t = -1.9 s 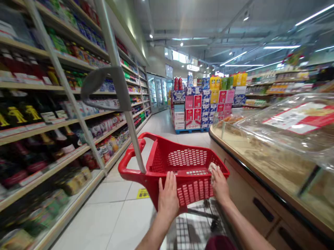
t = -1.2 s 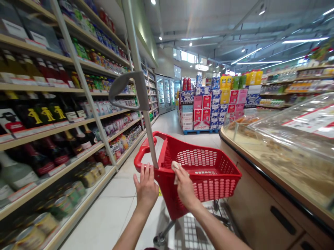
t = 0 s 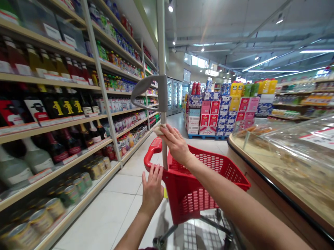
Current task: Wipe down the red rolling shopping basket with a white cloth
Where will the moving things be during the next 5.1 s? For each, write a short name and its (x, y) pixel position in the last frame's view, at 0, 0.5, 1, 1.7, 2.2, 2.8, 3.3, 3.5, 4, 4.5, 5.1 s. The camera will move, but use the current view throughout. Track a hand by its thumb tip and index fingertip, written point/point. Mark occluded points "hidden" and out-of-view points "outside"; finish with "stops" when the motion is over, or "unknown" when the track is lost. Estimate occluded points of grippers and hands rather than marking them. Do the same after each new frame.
red rolling shopping basket: (201, 176) (201, 176) (202, 176) (202, 177) (202, 175) (202, 176) (201, 175) (200, 175) (198, 174) (197, 173) (195, 172)
white cloth: (160, 130) (159, 126) (158, 119) (161, 157) (165, 163) (171, 184) (173, 190) (180, 177) (199, 174) (206, 175) (230, 180)
left hand: (158, 184)/(163, 167) (158, 184)/(164, 167) (158, 184)/(164, 167) (157, 185)/(162, 167) (157, 185)/(161, 167) (156, 185)/(162, 167) (157, 185)/(162, 168) (164, 183)/(168, 167) (180, 184)/(181, 170) (184, 189)/(186, 173) (187, 190)/(190, 174)
right hand: (168, 145)/(158, 138) (168, 140)/(158, 133) (167, 134)/(157, 126) (168, 165)/(160, 160) (170, 172)/(163, 164) (177, 195)/(171, 186) (179, 200)/(175, 191) (184, 193)/(180, 182) (204, 187)/(198, 174) (212, 187)/(206, 175) (232, 192)/(228, 180)

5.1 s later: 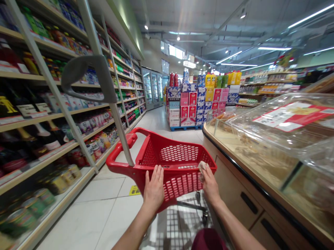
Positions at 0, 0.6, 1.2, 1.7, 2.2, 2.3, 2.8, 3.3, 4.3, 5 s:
red rolling shopping basket: (169, 165) (168, 166) (171, 168) (170, 169) (169, 169) (171, 170) (170, 169) (169, 169) (168, 169) (166, 172)
white cloth: (202, 167) (198, 174) (186, 189) (172, 179) (164, 176) (168, 188) (187, 168) (194, 168) (193, 168) (207, 169)
right hand: (204, 177)/(201, 167) (204, 188)/(198, 177) (191, 198)/(185, 189) (177, 192)/(173, 183) (169, 191)/(166, 183) (168, 196)/(163, 189) (188, 177)/(184, 168) (193, 172)/(191, 166) (197, 173)/(193, 169) (210, 177)/(205, 171)

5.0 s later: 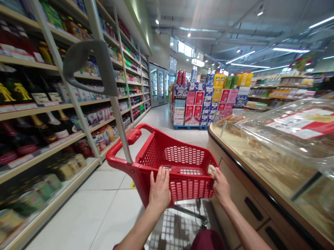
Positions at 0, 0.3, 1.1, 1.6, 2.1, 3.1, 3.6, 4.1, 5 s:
red rolling shopping basket: (170, 169) (170, 168) (172, 167) (174, 169) (175, 168) (177, 166) (179, 164) (180, 163) (177, 161)
white cloth: (211, 170) (211, 169) (197, 168) (205, 167) (207, 165) (180, 164) (173, 161) (159, 156) (150, 112)
left hand: (168, 187)/(168, 170) (166, 188)/(167, 170) (169, 189)/(171, 170) (171, 189)/(173, 170) (174, 189)/(175, 171) (170, 187)/(171, 168) (168, 184)/(166, 166) (144, 171)/(143, 157) (148, 168)/(149, 158)
right hand: (214, 179)/(209, 172) (216, 182)/(210, 172) (204, 182)/(196, 171) (207, 178)/(200, 168) (206, 178)/(201, 166) (186, 179)/(180, 166) (179, 178)/(172, 165) (162, 172)/(156, 159) (158, 130)/(148, 126)

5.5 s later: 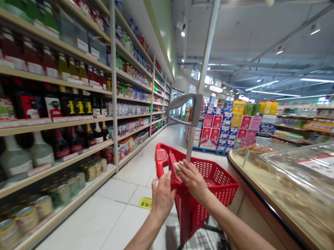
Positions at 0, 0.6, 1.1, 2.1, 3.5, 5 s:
red rolling shopping basket: (196, 183) (192, 181) (183, 178) (168, 180) (176, 179) (177, 180)
white cloth: (177, 167) (194, 181) (200, 185) (176, 171) (162, 164) (184, 169)
left hand: (172, 187)/(172, 172) (177, 181)/(175, 169) (202, 191)/(203, 180) (179, 185)/(184, 177) (163, 170)/(167, 167) (178, 176)/(183, 171)
right hand: (183, 177)/(175, 171) (197, 200)/(192, 187) (205, 180)/(203, 168) (195, 180)/(194, 170) (204, 180)/(201, 171) (197, 177)/(197, 168)

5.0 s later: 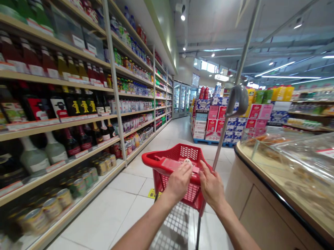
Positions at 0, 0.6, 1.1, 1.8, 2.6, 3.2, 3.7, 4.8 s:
red rolling shopping basket: (180, 174) (184, 173) (184, 173) (188, 173) (188, 173) (186, 174) stops
white cloth: (187, 162) (167, 154) (186, 159) (168, 153) (167, 154) (197, 163) (174, 155) (192, 161)
left hand: (181, 170)/(186, 165) (178, 163)/(181, 159) (187, 167)/(191, 163) (179, 162)/(181, 158) (178, 162)/(181, 159) (193, 172)/(198, 167) (181, 163)/(184, 160) (189, 170)/(194, 164)
right hand: (201, 171)/(200, 161) (206, 172)/(204, 162) (206, 174)/(205, 163) (210, 177)/(207, 164) (212, 178)/(209, 165) (212, 178)/(209, 166) (214, 178)/(209, 166) (219, 178)/(215, 165)

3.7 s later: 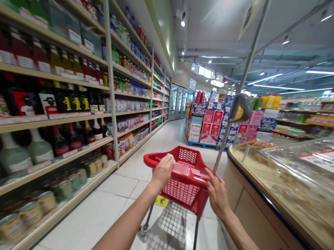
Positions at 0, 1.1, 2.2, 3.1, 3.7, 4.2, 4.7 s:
red rolling shopping basket: (182, 177) (181, 178) (185, 180) (176, 175) (176, 181) (175, 183) (177, 186)
white cloth: (171, 158) (188, 164) (182, 170) (176, 176) (197, 179) (189, 179) (161, 179)
left hand: (177, 166)/(180, 163) (185, 173)/(189, 167) (186, 183)/(190, 176) (186, 189)/(190, 182) (193, 192)/(197, 184) (186, 191)/(190, 183) (162, 190)/(169, 182)
right hand: (209, 182)/(205, 170) (213, 182)/(210, 169) (212, 177)/(208, 169) (215, 184)/(208, 176) (219, 193)/(214, 188) (211, 194)/(207, 188) (224, 197)/(220, 192)

